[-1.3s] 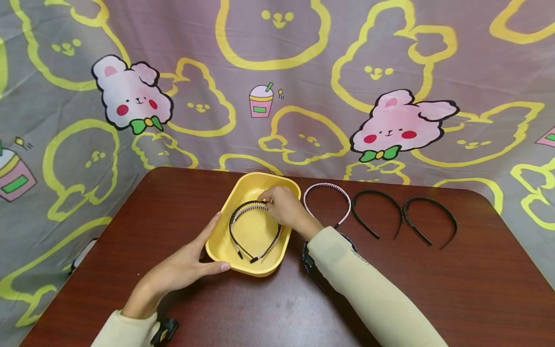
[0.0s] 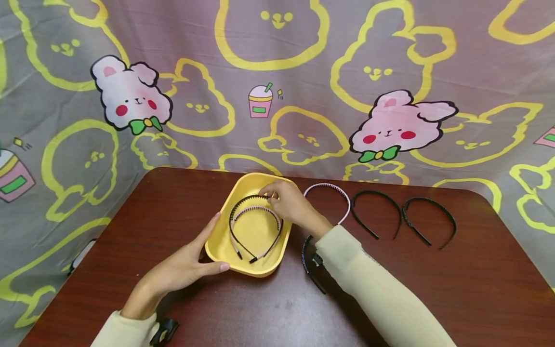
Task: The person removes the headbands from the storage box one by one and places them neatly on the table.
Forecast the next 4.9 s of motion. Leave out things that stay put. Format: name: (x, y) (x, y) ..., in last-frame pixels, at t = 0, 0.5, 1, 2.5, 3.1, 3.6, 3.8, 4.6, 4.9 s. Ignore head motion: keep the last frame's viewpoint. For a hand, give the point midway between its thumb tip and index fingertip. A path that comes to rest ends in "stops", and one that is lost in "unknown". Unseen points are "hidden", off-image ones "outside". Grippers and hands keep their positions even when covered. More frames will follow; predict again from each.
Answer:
black toothed headband: (256, 223) (261, 223) (272, 223) (346, 243) (375, 256) (389, 264) (390, 266) stops
right hand: (263, 197) (269, 196) (280, 195) (350, 213) (378, 228) (392, 236) (394, 239) (394, 243) (394, 244)

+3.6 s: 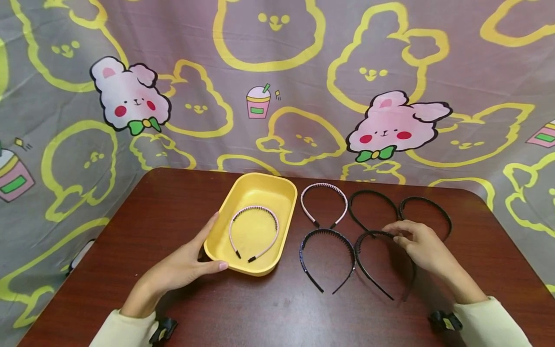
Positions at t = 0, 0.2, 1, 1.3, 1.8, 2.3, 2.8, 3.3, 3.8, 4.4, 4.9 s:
right hand: (388, 235) (390, 237) (390, 242) (390, 242) (391, 242) (392, 242) (392, 241) (386, 235) (371, 227) (344, 220) (318, 216)

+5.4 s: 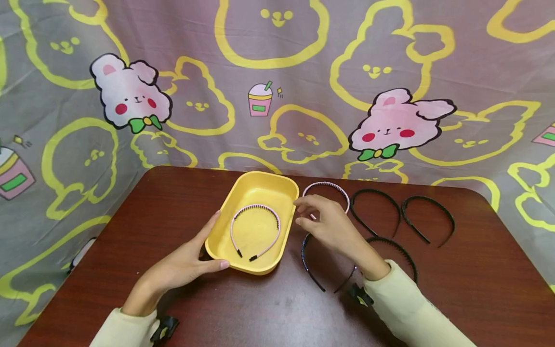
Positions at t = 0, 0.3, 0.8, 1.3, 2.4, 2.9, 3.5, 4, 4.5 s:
right hand: (296, 213) (284, 212) (269, 208) (264, 203) (259, 202) stops

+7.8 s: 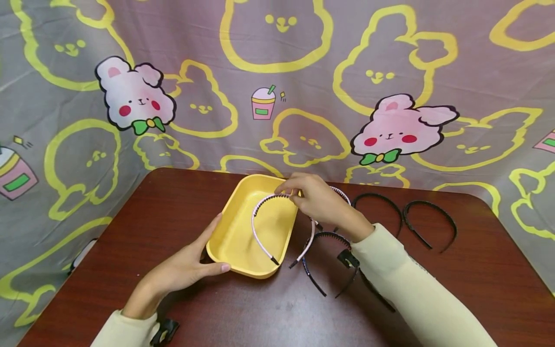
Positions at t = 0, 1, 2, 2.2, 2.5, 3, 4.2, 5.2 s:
pink headband with black tips: (283, 227) (343, 242) (405, 261) (415, 264) (426, 267) (443, 276) (456, 287) (455, 287)
right hand: (282, 195) (342, 209) (397, 229) (405, 232) (415, 234) (430, 243) (440, 255) (439, 255)

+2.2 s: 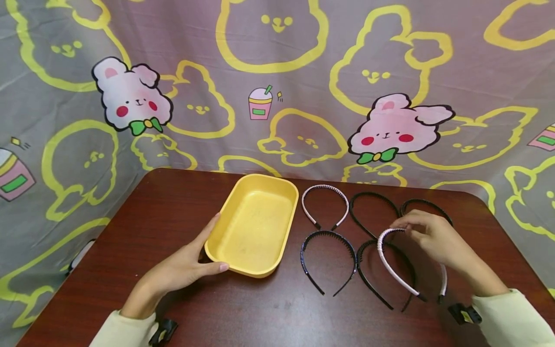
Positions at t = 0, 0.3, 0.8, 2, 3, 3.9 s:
pink headband with black tips: (412, 262) (422, 266) (439, 273) (452, 284) stops
right hand: (402, 230) (412, 233) (427, 241) (436, 253) (435, 253) unknown

